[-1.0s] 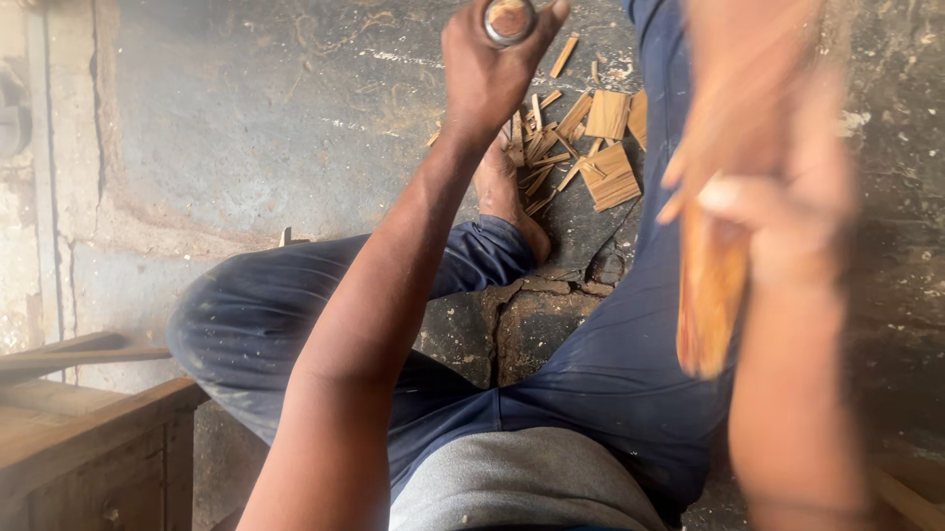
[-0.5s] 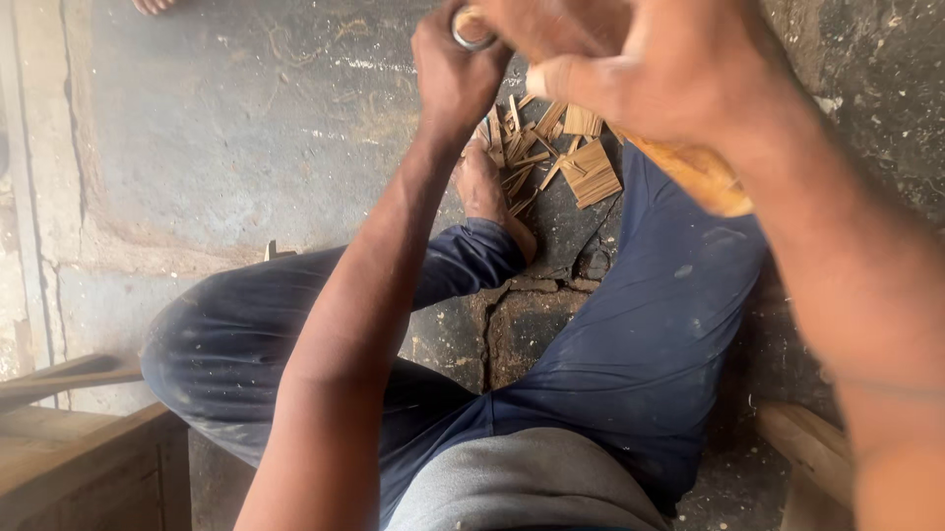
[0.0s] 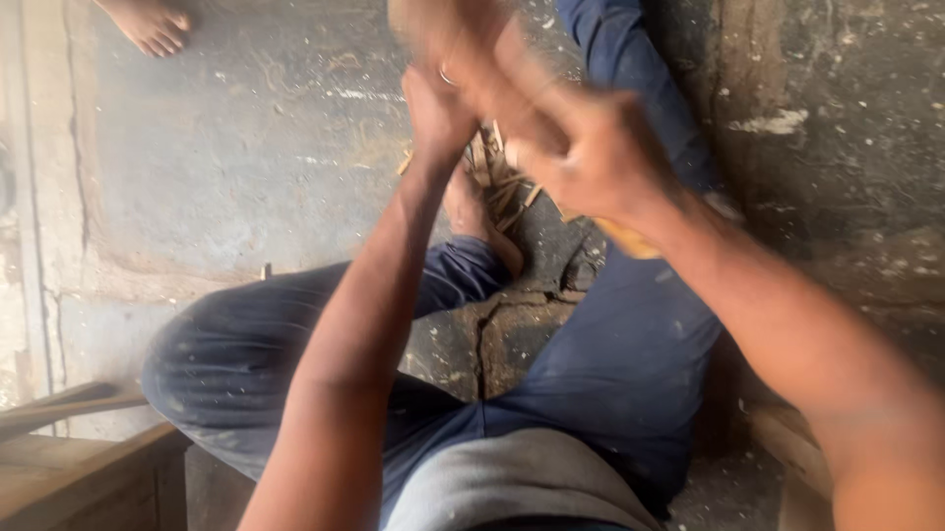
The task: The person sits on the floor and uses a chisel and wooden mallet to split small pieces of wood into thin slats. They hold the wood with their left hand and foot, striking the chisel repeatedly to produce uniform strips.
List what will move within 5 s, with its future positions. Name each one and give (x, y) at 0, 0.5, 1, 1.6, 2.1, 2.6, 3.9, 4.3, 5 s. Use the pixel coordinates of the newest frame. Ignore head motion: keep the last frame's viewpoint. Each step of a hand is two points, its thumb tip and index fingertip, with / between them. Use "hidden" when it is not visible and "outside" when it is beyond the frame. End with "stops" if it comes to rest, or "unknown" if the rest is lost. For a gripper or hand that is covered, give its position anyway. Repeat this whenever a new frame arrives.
chisel with metal-ringed wooden handle: (447, 71) (438, 110) (137, 265) outside outside (245, 430) (227, 341) (137, 377) (234, 301)
wooden mallet: (509, 100) (535, 158) (756, 319) hidden hidden hidden hidden hidden hidden
left hand: (490, 80)/(474, 67) (462, 93)/(456, 93) (205, 204)/(199, 221) outside outside (277, 420)/(272, 440) (265, 346)/(256, 344) (182, 375)/(184, 372) (276, 297)/(272, 297)
right hand: (516, 144)/(517, 40) (542, 214)/(557, 113) (734, 310)/(781, 274) (765, 204)/(807, 162) (519, 148)/(497, 132) (473, 163)/(470, 148) (556, 143)/(544, 54) (587, 234)/(620, 195) (547, 242)/(584, 193)

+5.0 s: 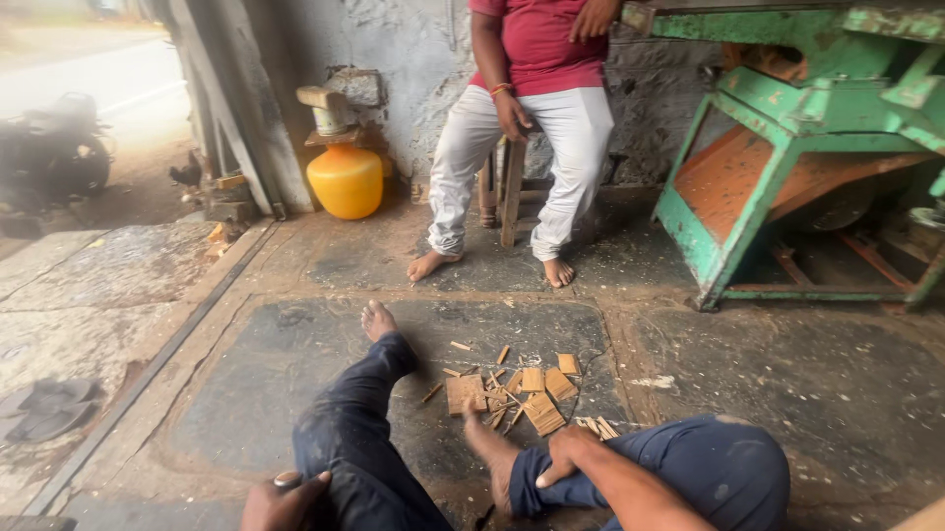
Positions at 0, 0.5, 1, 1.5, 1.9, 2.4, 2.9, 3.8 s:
chisel with metal-ringed wooden handle: (286, 481) outside (329, 497) (314, 514) (258, 527) (332, 405) (392, 307) (341, 364)
small wood piece: hidden hidden hidden hidden (548, 503) (582, 446) (578, 452) (524, 276)
left hand: (323, 481)/(310, 493) outside (353, 501)/(354, 481) (343, 520)/(345, 516) (281, 523)/(286, 518) (304, 300)/(309, 306) (415, 303)/(407, 305) (367, 348)/(359, 356)
right hand: (540, 493)/(566, 461) outside (455, 445)/(448, 438) (480, 471)/(478, 471) (534, 463)/(539, 464) (578, 439)/(580, 429) (568, 462)/(563, 449) (518, 283)/(514, 282)

